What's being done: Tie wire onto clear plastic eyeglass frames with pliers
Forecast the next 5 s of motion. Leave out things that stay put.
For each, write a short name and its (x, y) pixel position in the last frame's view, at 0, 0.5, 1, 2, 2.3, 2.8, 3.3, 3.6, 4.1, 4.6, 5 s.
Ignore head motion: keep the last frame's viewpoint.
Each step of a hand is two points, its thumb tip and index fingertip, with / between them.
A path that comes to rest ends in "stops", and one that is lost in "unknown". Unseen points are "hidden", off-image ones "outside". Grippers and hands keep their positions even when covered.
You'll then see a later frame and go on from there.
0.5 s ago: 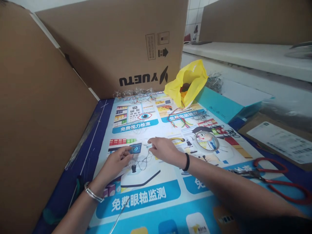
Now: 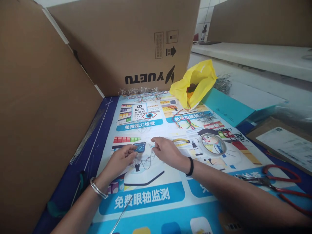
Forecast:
left hand: (137, 153)/(138, 149) (136, 153)/(138, 146) (141, 151)/(144, 152) (141, 154)/(146, 154) (141, 154)/(145, 156) (143, 151)/(147, 152) (143, 148)/(147, 149) (144, 148)/(147, 149) (144, 149)/(149, 149) (146, 150)/(150, 150) (137, 170)/(146, 149)
right hand: (155, 148)/(151, 142) (156, 148)/(152, 143) (156, 148)/(152, 149) (157, 151)/(154, 147) (157, 150)/(153, 151) (159, 150)/(153, 149) (158, 150)/(151, 152) (161, 157)/(149, 148) (154, 163)/(151, 152) (156, 155)/(151, 148) (156, 157)/(151, 148)

